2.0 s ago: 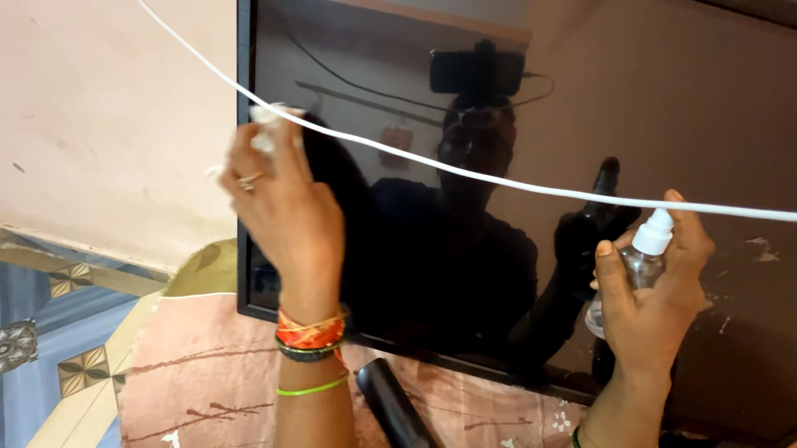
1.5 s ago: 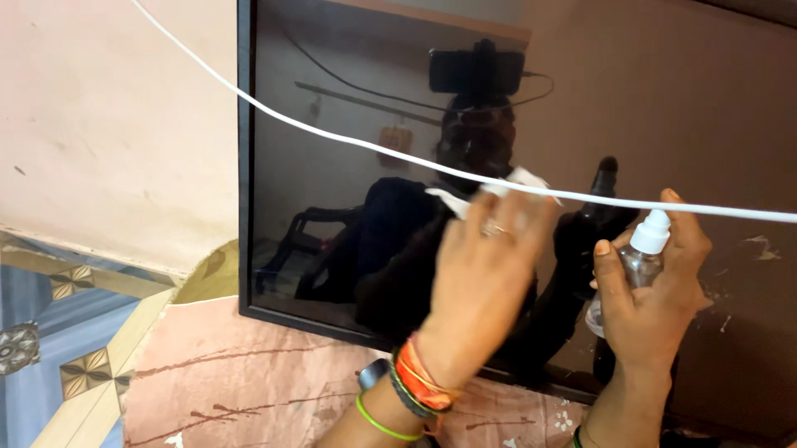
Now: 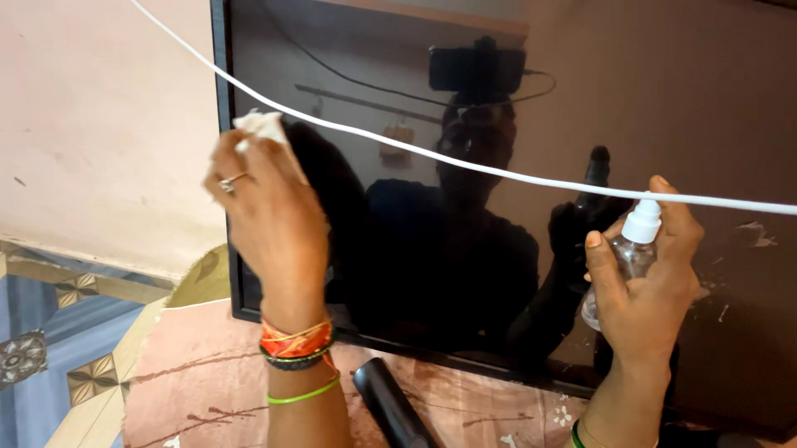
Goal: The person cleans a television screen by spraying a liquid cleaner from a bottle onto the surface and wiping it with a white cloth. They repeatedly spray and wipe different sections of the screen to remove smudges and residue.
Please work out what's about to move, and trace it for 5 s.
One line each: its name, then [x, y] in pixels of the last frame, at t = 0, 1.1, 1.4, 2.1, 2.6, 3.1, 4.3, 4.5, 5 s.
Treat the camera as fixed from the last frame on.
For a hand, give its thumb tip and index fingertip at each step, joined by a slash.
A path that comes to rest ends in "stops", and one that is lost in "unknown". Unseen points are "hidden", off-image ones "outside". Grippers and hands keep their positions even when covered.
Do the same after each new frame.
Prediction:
white cloth: [258, 131] [285, 116] [531, 205] [486, 149] [442, 128] [576, 225] [464, 124] [550, 180] [552, 174]
clear spray bottle with white nozzle: [628, 259] [626, 254] [624, 254] [628, 255] [630, 256] [647, 256] stops
left hand: [285, 155]/[272, 142] [324, 179]/[306, 124] [539, 255]/[544, 213] [492, 219]/[503, 161] [463, 202]/[470, 140] [576, 296]/[591, 258] [492, 220]/[502, 145] [548, 260]/[570, 203] [555, 267]/[578, 205]
right hand: [595, 232]/[657, 188] [592, 232]/[651, 188] [591, 230]/[650, 189] [592, 232]/[654, 181] [595, 231]/[656, 182] [613, 228]/[681, 190] [607, 228]/[674, 183] stops

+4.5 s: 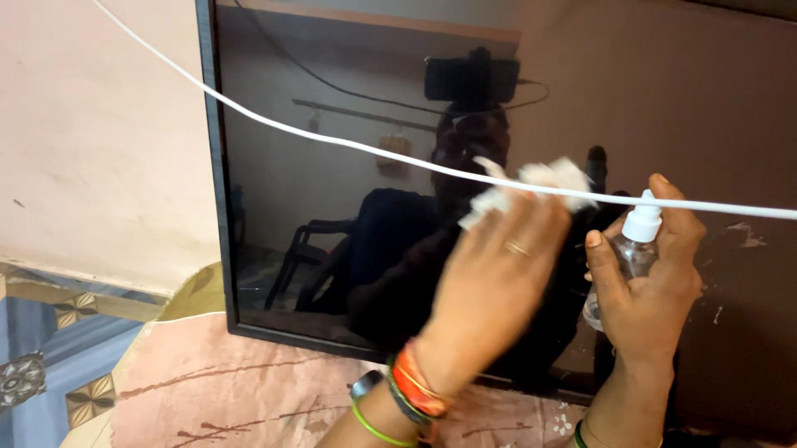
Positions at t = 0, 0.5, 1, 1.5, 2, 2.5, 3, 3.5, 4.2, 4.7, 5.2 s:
white cloth: [533, 185] [534, 179] [509, 151] [564, 199] [461, 127] [543, 179] [415, 115] [472, 129] [546, 169] [453, 121] [505, 142]
left hand: [536, 264]/[553, 207] [542, 271]/[561, 209] [518, 253]/[535, 177] [556, 282]/[583, 223] [499, 231]/[501, 150] [543, 256]/[554, 196] [471, 208]/[447, 136] [500, 228]/[491, 154] [544, 260]/[568, 188] [511, 231]/[486, 146] [527, 249]/[526, 165]

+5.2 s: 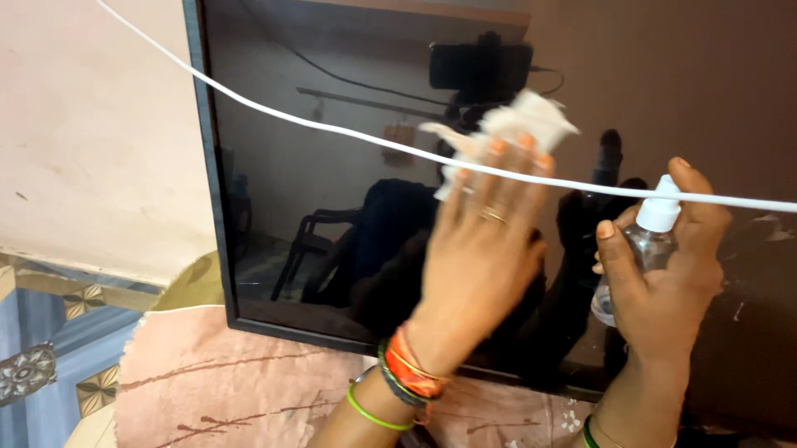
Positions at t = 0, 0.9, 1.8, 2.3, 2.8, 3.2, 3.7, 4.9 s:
white cloth: [513, 132] [459, 101] [431, 92] [585, 153] [633, 199] [434, 80] [743, 164] [363, 23]
clear spray bottle with white nozzle: [643, 248] [644, 247] [648, 248] [699, 254] [702, 256] [772, 274] [781, 267] [757, 262]
left hand: [536, 244]/[536, 155] [498, 215]/[472, 121] [495, 198]/[459, 114] [556, 242]/[584, 177] [588, 276]/[617, 211] [481, 187]/[480, 111] [692, 257]/[744, 187] [501, 44]/outside
right hand: [603, 223]/[669, 176] [603, 220]/[670, 174] [607, 217]/[675, 176] [670, 227]/[748, 202] [679, 227]/[766, 206] [741, 243]/outside [733, 238]/outside [719, 237]/outside

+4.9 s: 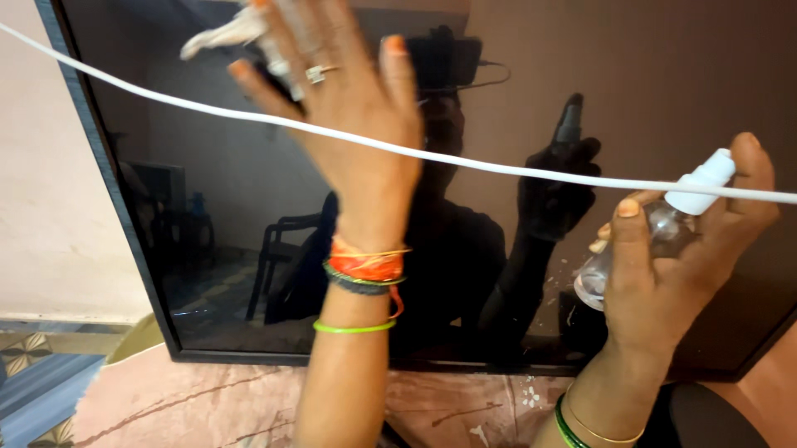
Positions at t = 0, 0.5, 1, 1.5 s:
white cloth: [249, 32] [575, 21] [608, 38] [644, 56]
clear spray bottle with white nozzle: [660, 230] [667, 226] [654, 226] [634, 224]
left hand: [400, 43]/outside [639, 87]/outside outside [621, 169]/[632, 77]
right hand: [628, 210]/[725, 171] [629, 211]/[739, 169] [621, 201]/[725, 156] [602, 202]/[698, 156]

